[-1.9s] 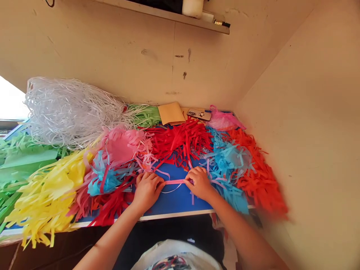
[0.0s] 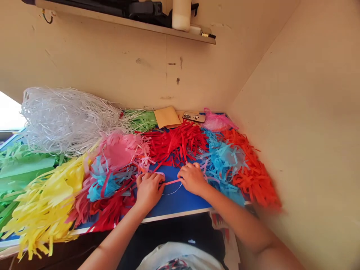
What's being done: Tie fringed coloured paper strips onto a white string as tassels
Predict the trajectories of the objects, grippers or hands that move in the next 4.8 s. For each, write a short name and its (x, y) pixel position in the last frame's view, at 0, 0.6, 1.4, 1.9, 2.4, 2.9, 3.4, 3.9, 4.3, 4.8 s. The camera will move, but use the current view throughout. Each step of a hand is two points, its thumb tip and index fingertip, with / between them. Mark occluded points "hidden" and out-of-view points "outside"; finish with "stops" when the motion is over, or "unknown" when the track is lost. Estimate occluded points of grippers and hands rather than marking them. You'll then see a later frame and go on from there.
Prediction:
pink fringed paper strip: (172, 182) (174, 179) (170, 184) (172, 230) (157, 228) (155, 243) (161, 227) (166, 224) (166, 218) (164, 213)
left hand: (164, 182)/(164, 183) (169, 180)/(171, 185) (161, 186)/(170, 184) (163, 211)/(168, 211) (156, 208)/(159, 210) (161, 207)/(164, 211) (164, 206)/(167, 207) (167, 214)/(169, 207) (167, 216)/(167, 216) (162, 217)/(166, 217)
right hand: (180, 177)/(180, 179) (176, 179)/(178, 179) (172, 182)/(172, 183) (168, 213)/(171, 216) (193, 166)/(190, 166) (203, 158)/(200, 158) (168, 207)/(165, 205) (169, 212)/(169, 207) (168, 211)/(170, 214) (169, 211)/(168, 216)

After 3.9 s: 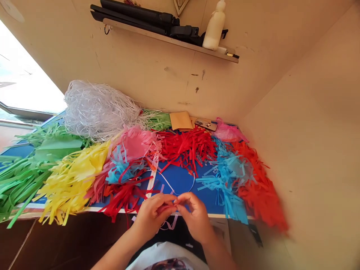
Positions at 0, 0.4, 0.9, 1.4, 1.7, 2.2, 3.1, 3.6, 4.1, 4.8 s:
pink fringed paper strip: (170, 218) (171, 212) (170, 207) (169, 216) (158, 229) (159, 227) (131, 214) (139, 201) stops
yellow fringed paper strip: hidden hidden hidden hidden hidden hidden hidden (74, 167) (77, 167) (82, 175)
white string: (172, 189) (172, 189) (172, 189) (172, 189) (178, 194) (165, 182) (181, 175) (168, 179) (169, 180) (177, 180)
left hand: (175, 207)/(176, 201) (175, 208)/(175, 208) (170, 208)/(174, 209) (172, 208)/(172, 213) (171, 201)/(171, 202) (167, 197)/(165, 193) (136, 179)/(140, 179) (87, 173)/(86, 168) (66, 167)/(66, 161) (92, 172)/(83, 186)
right hand: (176, 205)/(177, 201) (176, 204)/(177, 208) (178, 204)/(176, 209) (183, 198)/(180, 199) (195, 176)/(195, 177) (170, 195)/(170, 201) (213, 172)/(213, 174) (180, 184)/(180, 185) (180, 188)/(180, 190) (141, 186)/(141, 175)

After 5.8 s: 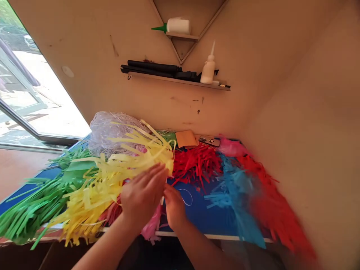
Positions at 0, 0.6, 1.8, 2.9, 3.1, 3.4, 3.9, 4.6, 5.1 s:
yellow fringed paper strip: (147, 159) (193, 198) (194, 204) (190, 207) (190, 206) (189, 206) (193, 204) (190, 202) (189, 202)
left hand: (160, 178)/(165, 171) (190, 208)/(192, 207) (187, 217)/(194, 215) (184, 202)/(180, 206) (183, 200)/(180, 205) (182, 200)/(180, 203) (186, 209)/(188, 206) (184, 200)/(182, 207) (183, 199)/(179, 206)
right hand: (161, 187)/(148, 185) (220, 210)/(220, 206) (205, 215)/(195, 209) (196, 202)/(197, 208) (197, 201)/(198, 206) (196, 201)/(197, 205) (200, 209)/(197, 210) (195, 199)/(198, 203) (194, 198)/(198, 201)

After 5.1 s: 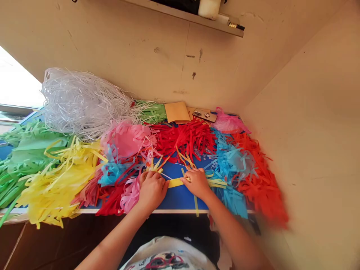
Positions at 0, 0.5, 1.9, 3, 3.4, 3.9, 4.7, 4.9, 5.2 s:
yellow fringed paper strip: (175, 182) (177, 180) (180, 190) (179, 189) (180, 192) (181, 190) (188, 231) (189, 236) (178, 229)
left hand: (168, 180)/(164, 187) (170, 183)/(173, 184) (170, 190)/(169, 192) (174, 189)/(177, 191) (170, 193)/(173, 192) (172, 190)/(173, 191) (174, 207)/(183, 208) (175, 206)/(181, 206) (175, 204)/(180, 201)
right hand: (181, 177)/(186, 181) (183, 181)/(183, 181) (189, 187)/(190, 190) (183, 189)/(183, 189) (187, 190)/(189, 193) (189, 188)/(188, 189) (183, 207)/(181, 215) (182, 207)/(184, 211) (177, 201)/(179, 201)

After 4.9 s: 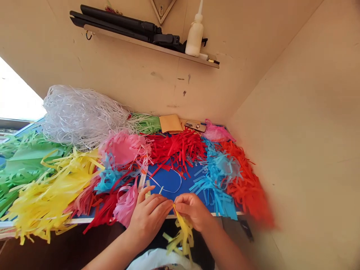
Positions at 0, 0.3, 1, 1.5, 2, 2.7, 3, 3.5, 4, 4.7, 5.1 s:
yellow fringed paper strip: (181, 231) (172, 226) (152, 231) (147, 236) (146, 238) (155, 213) (153, 215) (149, 229) (141, 231) stops
white string: (169, 191) (169, 191) (169, 191) (169, 191) (169, 191) (169, 191) (169, 191) (169, 191) (161, 196) (140, 191) (136, 191)
left hand: (169, 205)/(175, 205) (169, 204)/(173, 201) (165, 199)/(165, 203) (162, 206)/(165, 209) (165, 216)/(163, 209) (159, 212)/(162, 206) (159, 211)/(162, 213) (159, 213)/(157, 218) (152, 201)/(154, 200) (158, 204)/(158, 205) (157, 205)/(158, 206)
right hand: (175, 205)/(177, 210) (171, 200)/(173, 202) (195, 170)/(191, 168) (165, 205)/(167, 202) (164, 215)/(166, 212) (170, 208)/(169, 207) (169, 208)/(166, 210) (167, 191)/(166, 189) (181, 176)/(179, 175) (156, 205)/(158, 210) (156, 208)/(158, 200)

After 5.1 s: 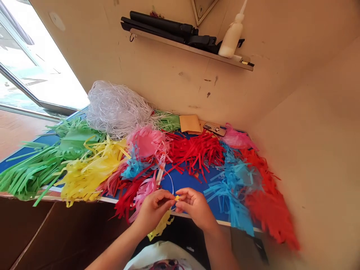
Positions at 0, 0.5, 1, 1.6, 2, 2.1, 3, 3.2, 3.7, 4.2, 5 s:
yellow fringed paper strip: (161, 223) (165, 221) (166, 221) (167, 222) (170, 225) (169, 225) (167, 224) (167, 225) (149, 215) (130, 205) (130, 205)
white string: (172, 184) (173, 182) (172, 182) (173, 182) (174, 182) (173, 182) (170, 184) (170, 182) (170, 183) (178, 188) (167, 173)
left hand: (175, 200)/(175, 201) (175, 195)/(172, 196) (176, 197)/(174, 198) (178, 199)/(176, 198) (179, 203)/(179, 205) (179, 202)/(178, 203) (176, 198)/(173, 200) (178, 202)/(176, 204) (174, 206)/(171, 205) (122, 165)/(124, 164) (50, 115)/(52, 112)
right hand: (175, 203)/(176, 195) (179, 195)/(178, 198) (177, 196)/(178, 196) (178, 197)/(177, 200) (179, 199)/(177, 202) (180, 198)/(177, 201) (182, 201)/(181, 195) (181, 199)/(179, 195) (174, 198)/(172, 203) (199, 184)/(200, 191) (163, 195)/(164, 190)

